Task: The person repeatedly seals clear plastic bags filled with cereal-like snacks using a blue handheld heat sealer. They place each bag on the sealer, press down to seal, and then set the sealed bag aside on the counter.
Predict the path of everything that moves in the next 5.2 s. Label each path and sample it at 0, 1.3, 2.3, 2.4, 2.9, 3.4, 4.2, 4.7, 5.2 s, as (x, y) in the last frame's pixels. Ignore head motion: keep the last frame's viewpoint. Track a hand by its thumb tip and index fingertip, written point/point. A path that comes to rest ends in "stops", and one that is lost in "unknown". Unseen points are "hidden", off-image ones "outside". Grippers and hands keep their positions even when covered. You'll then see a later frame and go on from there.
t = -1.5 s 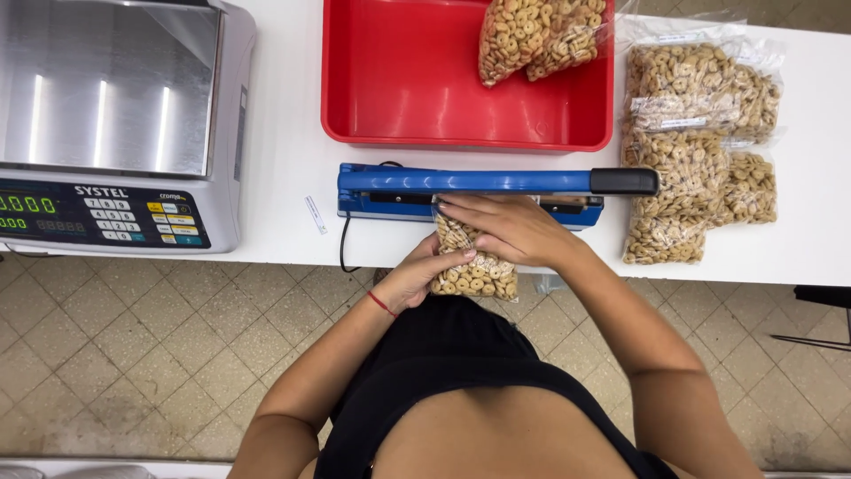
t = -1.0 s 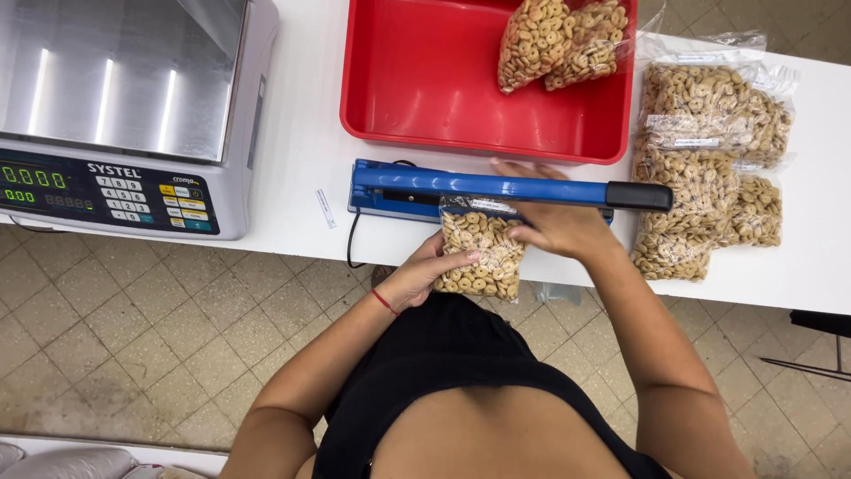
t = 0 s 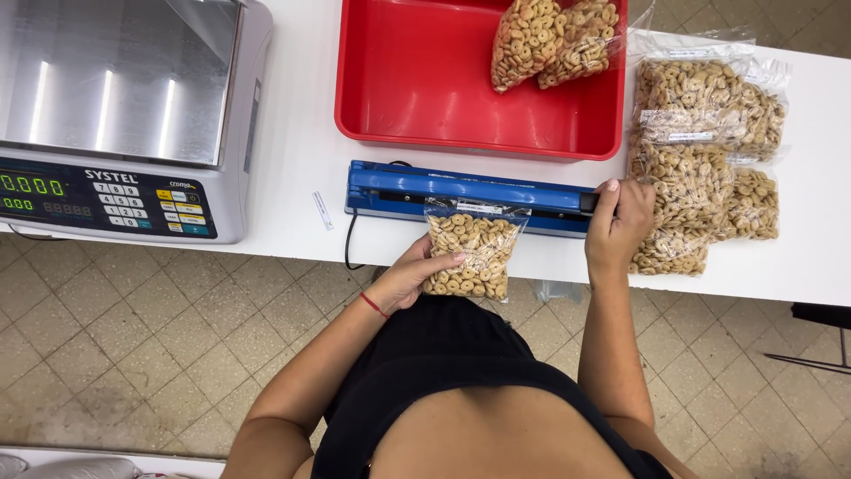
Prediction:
clear bag of cereal rings: (471, 253) (473, 250) (471, 251) (470, 252) (469, 251) (463, 259) (470, 251) (470, 255) (504, 260)
left hand: (462, 256)/(460, 234) (462, 254)/(461, 231) (461, 253)/(461, 230) (459, 255)/(460, 232) (463, 255)/(462, 229) (460, 257)/(461, 231) (460, 255)/(460, 231) (456, 255)/(460, 237) (499, 282)/(495, 245)
right hand: (616, 183)/(597, 198) (619, 184)/(592, 197) (647, 180)/(609, 191) (665, 183)/(619, 186) (509, 266)/(518, 199) (459, 245)/(447, 196) (532, 201)/(546, 203) (529, 204)/(541, 172) (538, 279)/(558, 250)

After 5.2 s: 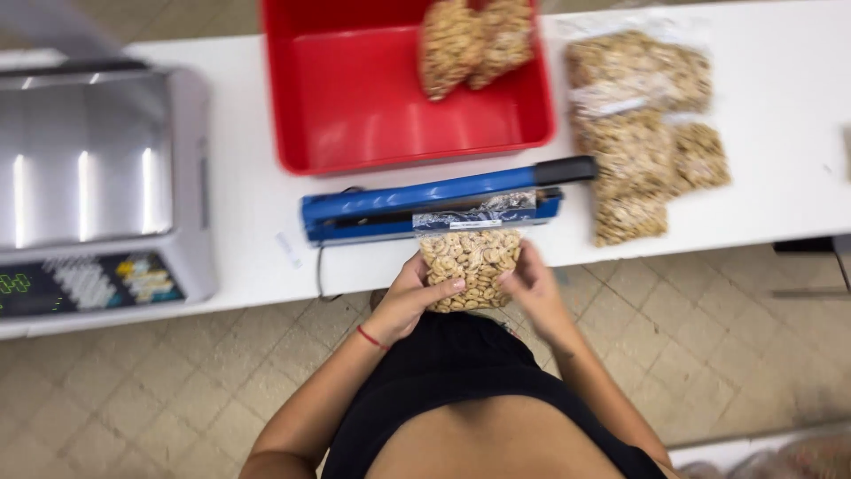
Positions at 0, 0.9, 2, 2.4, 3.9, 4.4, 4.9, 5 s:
clear bag of cereal rings: (469, 261) (740, 145) (719, 109) stops
clear bag of cereal rings: (449, 47) (449, 47) (453, 35) (434, 117) (438, 252) stops
left hand: (464, 283)/(458, 247) (629, 265)/(637, 254) (474, 1)/(452, 6) (446, 32)/(447, 24) (402, 254)/(376, 218) (404, 248)/(405, 234) (404, 239)/(409, 236) (400, 239)/(403, 232)
right hand: (505, 272)/(523, 239) (779, 147)/(768, 136) (560, 223)/(546, 222) (531, 231)/(519, 198) (478, 237)/(475, 233) (486, 233)/(483, 229) (498, 230)/(495, 227) (501, 229)/(497, 226)

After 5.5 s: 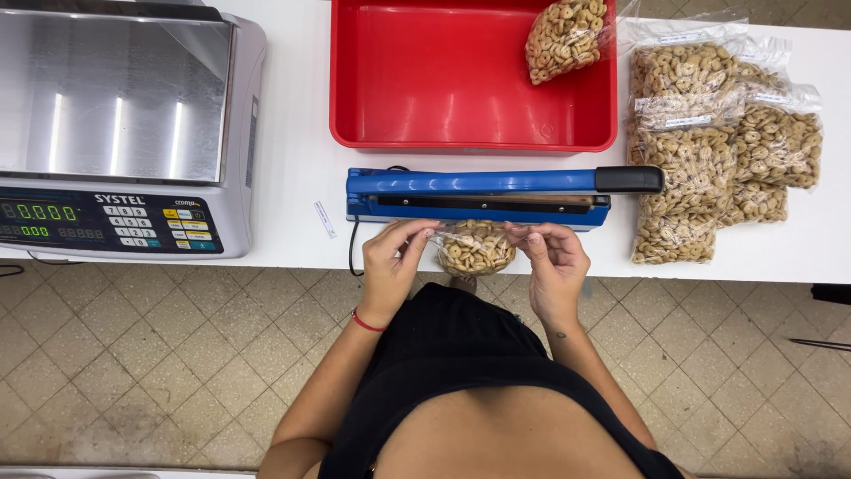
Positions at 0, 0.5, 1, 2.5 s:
left hand: (427, 226)/(437, 223) (442, 236)/(435, 216) (423, 233)/(435, 233) (411, 249)/(420, 244)
right hand: (534, 231)/(533, 227) (540, 233)/(538, 230) (540, 234)/(535, 230) (517, 268)/(511, 261)

